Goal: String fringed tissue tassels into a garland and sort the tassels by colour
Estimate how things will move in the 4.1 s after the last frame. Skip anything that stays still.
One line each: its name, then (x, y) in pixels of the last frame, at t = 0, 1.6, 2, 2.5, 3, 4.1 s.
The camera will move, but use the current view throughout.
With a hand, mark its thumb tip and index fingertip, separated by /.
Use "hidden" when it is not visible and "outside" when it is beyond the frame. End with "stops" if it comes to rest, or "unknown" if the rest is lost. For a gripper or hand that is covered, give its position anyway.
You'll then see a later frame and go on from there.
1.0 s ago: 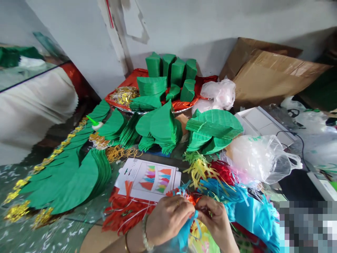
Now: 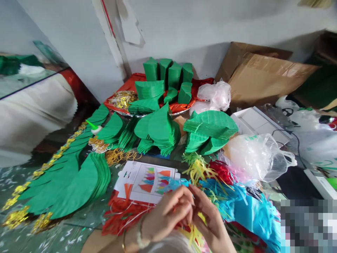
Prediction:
white garland string: hidden (212, 189) (205, 189) (210, 180) (202, 178) (198, 190)
blue tissue tassel: (176, 186) (170, 178) stops
red tissue tassel: (221, 171) (215, 165) (209, 170) (202, 191) (199, 195) (190, 200)
left hand: (187, 200)/(188, 203) (206, 164)/(208, 164) (198, 174)/(201, 167) (193, 175)/(195, 178) unknown
right hand: (195, 210)/(193, 189) (224, 188)/(223, 194) (212, 181)/(207, 184) (217, 187)/(213, 191) (202, 182)/(201, 187) (202, 183)/(198, 181)

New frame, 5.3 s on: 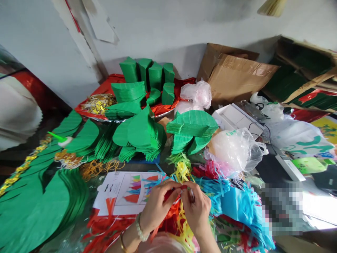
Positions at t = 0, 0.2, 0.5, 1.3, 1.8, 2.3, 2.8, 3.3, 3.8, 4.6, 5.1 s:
white garland string: (184, 190) (183, 189) (184, 185) (182, 190) (176, 187) (155, 187) (178, 204) (195, 199) (199, 194) (203, 187) (199, 190)
red tissue tassel: (173, 207) (173, 204) (171, 201) (172, 201) (168, 210) (176, 215) (180, 211) (176, 203) stops
pink tissue tassel: (216, 169) (216, 169) (216, 169) (216, 169) (216, 169) (216, 169) (216, 169) (216, 169) (216, 169) (216, 169) (207, 168)
left hand: (181, 189)/(185, 189) (180, 186)/(182, 188) (178, 184)/(178, 187) (177, 187)/(180, 188) (169, 183)/(171, 187) (94, 165)/(100, 171) (177, 200)/(177, 204) (170, 186)/(171, 191) (183, 173)/(185, 172) (201, 166)/(205, 166) (196, 168)/(200, 168)
right hand: (187, 189)/(183, 186) (190, 190)/(185, 180) (189, 189)/(186, 192) (185, 187)/(182, 187) (181, 193)/(181, 195) (198, 199)/(197, 200) (178, 208)/(180, 210) (195, 203)/(197, 205) unknown

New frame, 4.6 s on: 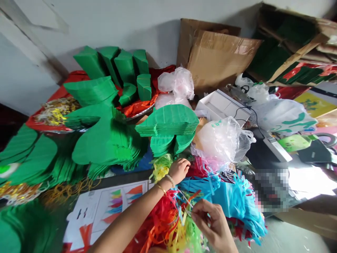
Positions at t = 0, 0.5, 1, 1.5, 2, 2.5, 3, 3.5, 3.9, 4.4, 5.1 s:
white garland string: (185, 201) (182, 204) (181, 192) (171, 203) (175, 212) (165, 208) (167, 208) (162, 231) (160, 212) (162, 214) (162, 225)
pink tissue tassel: (203, 166) (196, 166) (173, 169) (164, 190) (156, 223) (152, 218) (151, 225) outside (146, 244) (149, 222) (151, 213)
left hand: (187, 168)/(191, 167) (182, 169)/(188, 168) (165, 173)/(164, 172) (147, 204)/(147, 192) (148, 212)/(152, 204) (153, 219)/(152, 217) (145, 207)/(145, 211) (152, 234)/outside (153, 220)/(157, 230) (157, 221)/(163, 227) (154, 234)/(163, 233)
right hand: (192, 215)/(195, 223) (184, 208)/(186, 213) (186, 198)/(186, 204) (174, 209)/(171, 215) (178, 218)/(177, 218) (166, 216)/(167, 214) (169, 215)/(170, 216) (167, 231)/(166, 236) (161, 220)/(159, 218) (163, 217)/(160, 211) (165, 225)/(162, 224)

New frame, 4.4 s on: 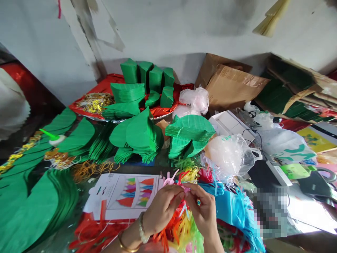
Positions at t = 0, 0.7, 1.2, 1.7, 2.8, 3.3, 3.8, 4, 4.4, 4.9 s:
white garland string: (186, 191) (187, 198) (180, 203) (165, 185) (220, 186) hidden hidden hidden (179, 183) (179, 188)
pink tissue tassel: (178, 193) (180, 187) (177, 196) (192, 216) (201, 193) stops
yellow tissue tassel: (189, 175) (189, 175) (189, 175) (189, 175) (190, 170) (180, 174) (174, 187) (169, 195) (172, 208) (174, 210)
left hand: (185, 193)/(187, 201) (184, 200)/(189, 202) (179, 201)/(181, 205) (123, 164)/(124, 169) (183, 171)/(185, 170) (167, 189)/(177, 183) (170, 179)/(171, 182) (167, 177)/(171, 185) (170, 186)/(172, 192) (173, 189)/(173, 198)
right hand: (188, 193)/(184, 189) (189, 199)/(186, 198) (186, 206)/(185, 203) (205, 210)/(202, 203) (218, 192)/(217, 192) (187, 189)/(184, 194) (189, 194)/(185, 198) (205, 194)/(202, 193) (178, 188)/(176, 191) (179, 191)/(178, 195)

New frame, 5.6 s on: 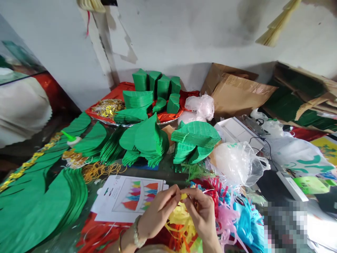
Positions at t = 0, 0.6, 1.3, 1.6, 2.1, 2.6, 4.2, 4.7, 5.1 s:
white garland string: (190, 186) (205, 189) (179, 201) (167, 185) (188, 191) (199, 183) (191, 192) (183, 196) (183, 198)
yellow tissue tassel: (181, 216) (183, 195) (172, 228) (184, 220) (182, 226) stops
light green tissue tassel: (195, 171) (195, 171) (195, 171) (195, 171) (195, 171) (198, 170) hidden (172, 211) (170, 207)
left hand: (181, 196)/(179, 205) (178, 202)/(187, 199) (172, 193)/(174, 196) (137, 168)/(135, 167) (194, 178)/(192, 181) (194, 174)/(192, 177) unknown
right hand: (185, 198)/(180, 194) (188, 202)/(184, 201) (185, 208)/(181, 208) (211, 208)/(205, 205) (199, 201)/(195, 202) (206, 192)/(203, 195) (196, 200)/(194, 205) (188, 201)/(186, 204) (185, 198)/(185, 203)

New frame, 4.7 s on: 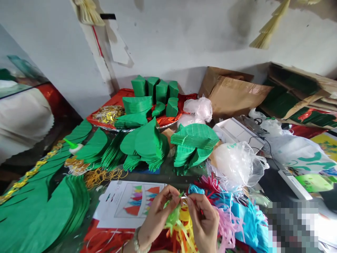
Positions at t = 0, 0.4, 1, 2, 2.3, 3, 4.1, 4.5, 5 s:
light green tissue tassel: (173, 213) (171, 209) (171, 206) (176, 225) (173, 222) (174, 221) (172, 223) (171, 220) (171, 224)
left hand: (179, 197)/(178, 200) (181, 199)/(179, 200) (179, 203)/(180, 203) (185, 209)/(183, 210) (184, 208)/(183, 210) (184, 212)/(183, 214) (183, 209)/(183, 212) (181, 207)/(181, 208) (181, 206)/(182, 209)
right hand: (188, 202)/(187, 206) (186, 200)/(185, 205) (186, 200)/(182, 199) (190, 209)/(189, 212) (189, 211)/(187, 211) (190, 213)/(186, 212) (190, 216)/(185, 214) (188, 214)/(184, 207) (189, 215)/(182, 211)

